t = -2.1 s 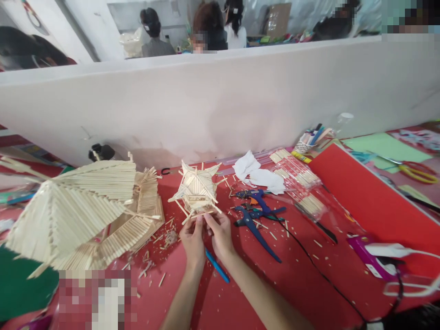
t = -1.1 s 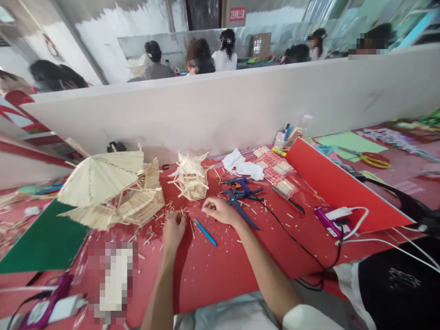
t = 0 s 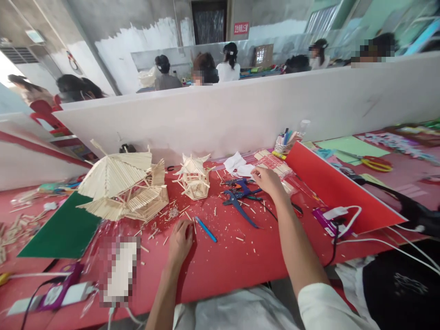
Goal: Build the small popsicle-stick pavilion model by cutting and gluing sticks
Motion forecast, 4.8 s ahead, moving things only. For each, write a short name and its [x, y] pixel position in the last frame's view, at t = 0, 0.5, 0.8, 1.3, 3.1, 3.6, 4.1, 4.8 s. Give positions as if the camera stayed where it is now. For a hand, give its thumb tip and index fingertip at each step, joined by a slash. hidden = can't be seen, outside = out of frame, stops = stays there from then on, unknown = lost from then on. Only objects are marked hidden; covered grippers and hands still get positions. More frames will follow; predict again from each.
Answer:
right hand: [252, 176]/[248, 175] [214, 175]/[216, 171] [215, 177]/[216, 173] [229, 169]/[230, 164] unknown

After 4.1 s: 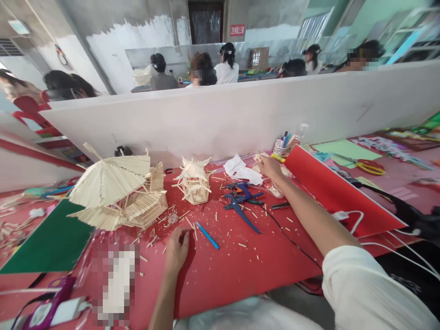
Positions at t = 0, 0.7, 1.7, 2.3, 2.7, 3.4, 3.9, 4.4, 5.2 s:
long wooden stick: hidden [223, 210] [197, 219] [203, 235] [214, 240] [202, 227] [200, 226] [223, 232] [217, 236]
long wooden stick: hidden [223, 209] [197, 218] [203, 234] [214, 239] [202, 226] [200, 225] [223, 231] [220, 234]
clear plastic stick wrapper: hidden [223, 209] [195, 218] [200, 231] [209, 232] [195, 222] [178, 216] [163, 209] [157, 243]
left hand: [187, 232]/[191, 231] [185, 234]/[189, 231] [186, 215]/[188, 219] [188, 219]/[189, 219] [203, 224]/[206, 220] [197, 220]/[195, 222] [178, 215]/[176, 219] [173, 216]/[171, 217] [192, 221]/[192, 216]
right hand: [257, 161]/[257, 162] [226, 199]/[222, 208] [208, 225]/[209, 232] [214, 218]/[213, 221] [202, 224]/[197, 228] [201, 227]/[199, 229] [204, 230]/[209, 237] [209, 218]/[212, 223] [205, 224]/[206, 223]

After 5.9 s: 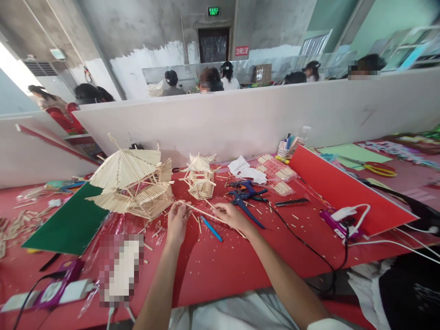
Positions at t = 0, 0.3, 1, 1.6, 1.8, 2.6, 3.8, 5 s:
long wooden stick: [203, 213] [205, 210] [219, 204] [215, 188] stops
long wooden stick: [225, 219] [219, 207] [215, 225] stops
left hand: [186, 204]/[184, 205] [185, 204]/[181, 205] [196, 205]/[195, 205] [202, 189]/[203, 192] [203, 189]/[206, 193] [202, 187]/[206, 191] [202, 188]/[206, 191] [204, 190]/[206, 195]
right hand: [211, 211]/[211, 215] [217, 209]/[213, 205] [213, 206]/[212, 205] [207, 188]/[206, 191] [208, 188]/[207, 192] [208, 184]/[209, 189] [208, 182]/[208, 188] [211, 183]/[211, 188]

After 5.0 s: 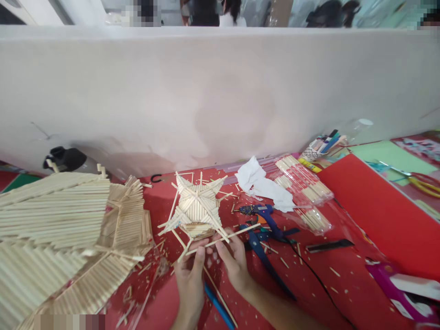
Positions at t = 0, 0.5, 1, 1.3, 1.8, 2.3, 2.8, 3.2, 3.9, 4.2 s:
blue marker pen: [219, 307] [219, 307] [219, 307] [219, 307] [207, 296] [230, 262] [222, 257] [225, 257] [274, 310] [257, 244]
left hand: [202, 249]/[204, 244] [204, 246]/[205, 238] [207, 250]/[208, 239] [206, 249]/[207, 239] [210, 254]/[210, 240] [207, 255]/[208, 245] [207, 252]/[208, 241] stops
right hand: [216, 241]/[214, 246] [216, 243]/[216, 243] [215, 282]/[220, 286] [214, 283]/[217, 281] [208, 308]/[210, 294] [228, 270]/[227, 267] [222, 265]/[222, 260] [220, 271]/[222, 249] [265, 297]/[250, 294] [242, 265]/[237, 263]

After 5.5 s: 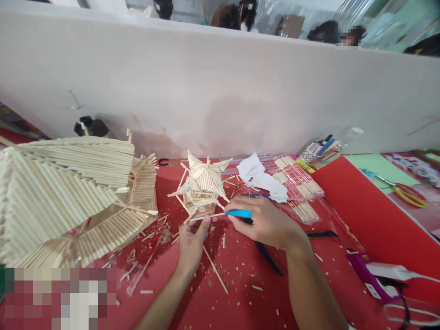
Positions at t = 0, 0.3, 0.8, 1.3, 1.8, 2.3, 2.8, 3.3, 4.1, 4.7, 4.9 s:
blue marker pen: [240, 214] [241, 214] [243, 216] [235, 230] [248, 239] [257, 243] [225, 241] [234, 248] [224, 255] [222, 261] [232, 252]
long wooden stick: [217, 215] [216, 215] [216, 216] [208, 223] [219, 229] [206, 260] [200, 236] [199, 229] [197, 274] [199, 268] [197, 272]
left hand: [210, 216]/[212, 214] [210, 216]/[212, 213] [209, 216]/[211, 213] [217, 223]/[218, 222] [214, 225]/[216, 230] [204, 235]/[204, 249] [204, 239]/[201, 237] [199, 234]/[199, 226] [210, 258]/[206, 255] [221, 267]/[219, 254] [206, 251]/[206, 253]
right hand: [233, 217]/[226, 219] [234, 218]/[228, 221] [235, 219]/[228, 224] [220, 236]/[206, 231] [235, 244]/[217, 241] [261, 250]/[245, 243] [228, 246]/[222, 239] [235, 251]/[228, 244] [230, 263]/[220, 254] [229, 269]/[214, 256] [235, 252]/[224, 242]

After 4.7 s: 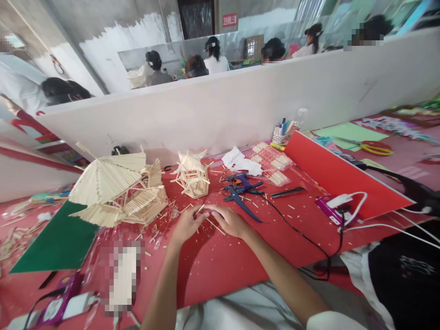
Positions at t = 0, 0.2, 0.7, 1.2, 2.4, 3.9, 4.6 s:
blue-handled cutters: [241, 204] [241, 204] [241, 204] [234, 200] [212, 202] [210, 204] [209, 206]
long wooden stick: [196, 217] [195, 220] [195, 220] [187, 229] [192, 227] [196, 227] [195, 233]
left hand: [208, 213]/[209, 210] [198, 205]/[201, 211] [196, 205]/[199, 209] [197, 205]/[198, 211] [196, 205]/[199, 207] [205, 206]/[205, 210] [206, 208]/[205, 213]
right hand: [213, 212]/[204, 208] [218, 206]/[212, 203] [216, 203]/[211, 188] [236, 202]/[232, 189] [216, 205]/[211, 199] [215, 209]/[210, 206] [216, 209]/[215, 215]

